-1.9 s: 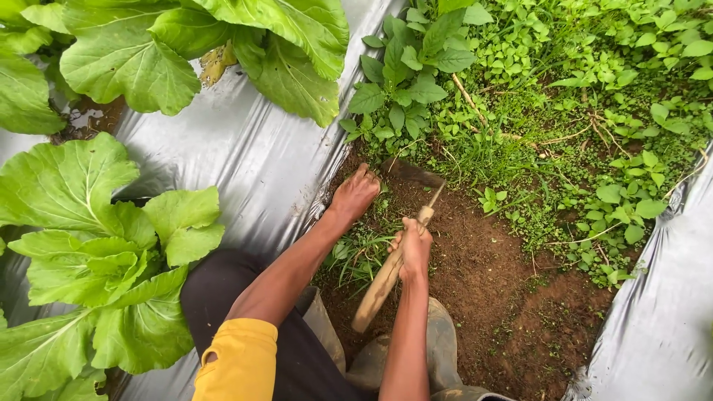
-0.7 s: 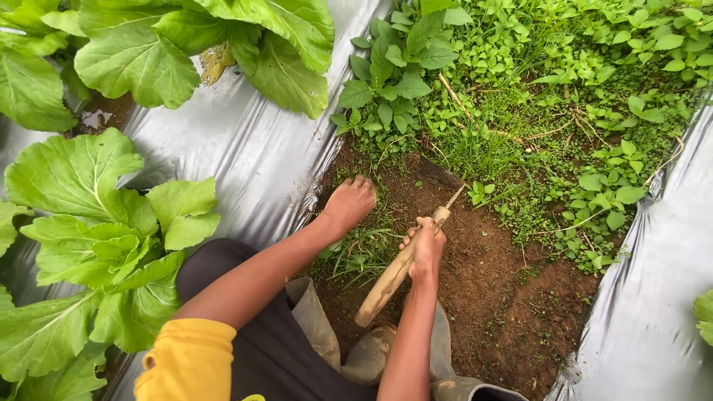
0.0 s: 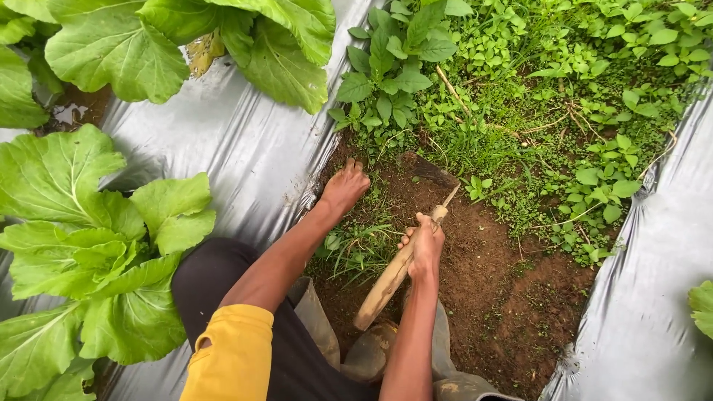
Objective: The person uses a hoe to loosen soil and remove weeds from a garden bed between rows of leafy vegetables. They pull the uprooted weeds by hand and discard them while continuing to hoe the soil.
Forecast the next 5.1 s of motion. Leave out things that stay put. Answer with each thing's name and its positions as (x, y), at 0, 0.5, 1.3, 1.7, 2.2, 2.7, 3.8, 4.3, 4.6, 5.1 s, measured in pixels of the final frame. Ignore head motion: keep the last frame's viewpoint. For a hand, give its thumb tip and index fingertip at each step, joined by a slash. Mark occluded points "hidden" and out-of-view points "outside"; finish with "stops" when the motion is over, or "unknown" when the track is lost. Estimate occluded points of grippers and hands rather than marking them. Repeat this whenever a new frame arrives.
small hoe with wooden handle: (421, 235) (428, 238) (421, 238) (418, 235) (419, 235) (417, 234) (417, 235) (414, 231) (409, 233) (434, 243)
left hand: (349, 184)/(352, 187) (353, 202)/(353, 198) (334, 180)/(340, 183) (357, 199)/(363, 197) (344, 188)/(352, 181) (341, 181)/(349, 179) (353, 188)/(358, 178) (355, 174)/(355, 174) (365, 189)/(372, 183) (364, 202)/(367, 197)
right hand: (420, 214)/(421, 224) (423, 216)/(424, 225) (418, 217)/(419, 227) (413, 215)/(415, 225) (415, 214)/(417, 224) (412, 213)/(414, 222) (415, 216)/(416, 225) (408, 210)/(408, 218) (400, 218)/(396, 223) (424, 228)/(421, 230)

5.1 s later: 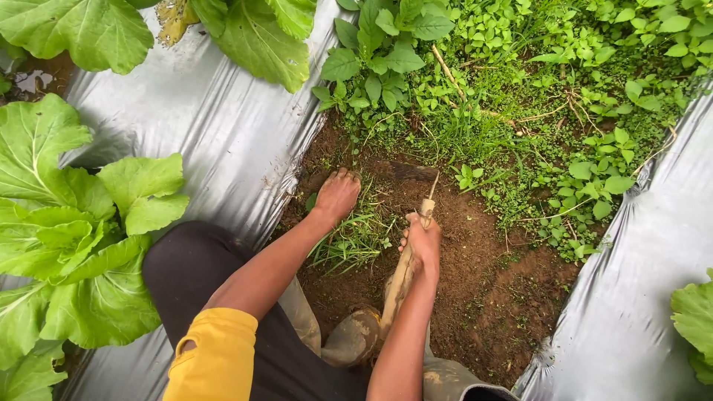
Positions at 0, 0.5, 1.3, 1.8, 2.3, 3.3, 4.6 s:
small hoe with wooden handle: (419, 234) (410, 228) (410, 234) (408, 231) (412, 234) (400, 215) (415, 238)
left hand: (350, 188)/(354, 183) (344, 200)/(347, 199) (326, 168)/(328, 167) (338, 199)/(342, 196) (348, 183)/(353, 183) (337, 233)/(311, 260) (320, 232)/(332, 248)
right hand: (410, 218)/(407, 220) (402, 218)/(401, 220) (404, 218)/(404, 221) (403, 218)/(402, 221) (406, 221)/(404, 222) (392, 199)/(390, 201) (417, 224)/(419, 226)

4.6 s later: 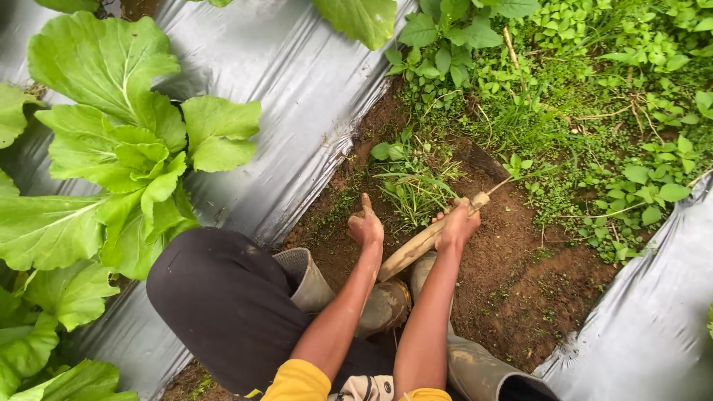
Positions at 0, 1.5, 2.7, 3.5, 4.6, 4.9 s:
small hoe with wooden handle: (453, 218) (445, 231) (440, 232) (416, 228) (428, 222) (411, 230)
bunch of uprooted grassy weeds: (416, 178) (416, 178) (416, 178) (426, 185) (423, 186) (424, 194)
left hand: (363, 198)/(371, 216) (348, 206)/(356, 210) (378, 173)/(384, 180) (404, 155)/(406, 145) (439, 162)/(424, 141) (426, 167)/(403, 155)
right hand: (458, 204)/(459, 207) (450, 216)/(452, 218) (438, 218)/(440, 222) (424, 213)/(421, 217) (430, 209)/(430, 215) (422, 218)/(427, 222)

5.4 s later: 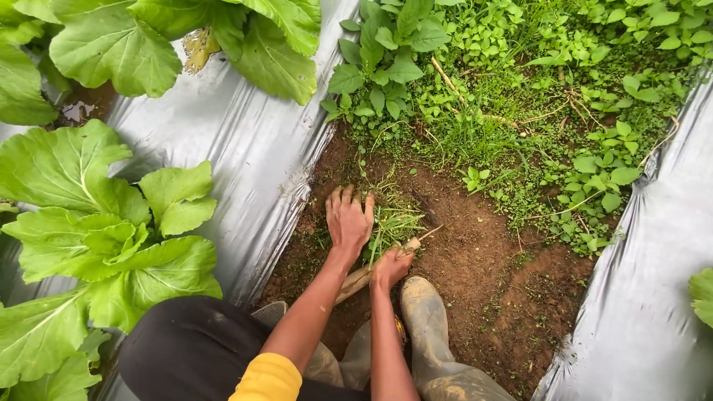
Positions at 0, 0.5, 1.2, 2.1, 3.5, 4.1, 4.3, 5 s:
small hoe with wooden handle: (390, 261) (390, 260) (391, 264) (387, 260) (429, 239) (423, 230) (428, 223) (438, 239)
left hand: (369, 197)/(359, 198) (358, 153)/(371, 152) (370, 219)/(351, 208) (404, 183)/(401, 171) (384, 200)/(380, 197) (380, 203)/(380, 206) (380, 207)/(379, 209) (370, 219)/(353, 201)
right hand: (392, 247)/(398, 247) (396, 249)/(398, 245) (397, 253)/(409, 253) (387, 247)/(403, 247) (426, 227)/(425, 224) (414, 214)/(414, 218) (424, 209)/(420, 212) (432, 223)/(430, 226)

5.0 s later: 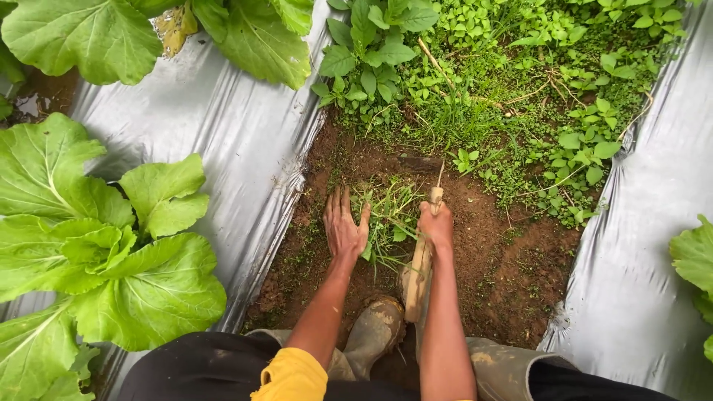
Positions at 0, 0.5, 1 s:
small hoe with wooden handle: (431, 222) (397, 251) (378, 236)
bunch of uprooted grassy weeds: (385, 218) (393, 206) (386, 195)
left hand: (366, 205)/(346, 189) (375, 198)/(351, 185) (372, 190)/(356, 179)
right hand: (425, 205)/(423, 209) (395, 238)/(392, 239) (375, 228)/(373, 226)

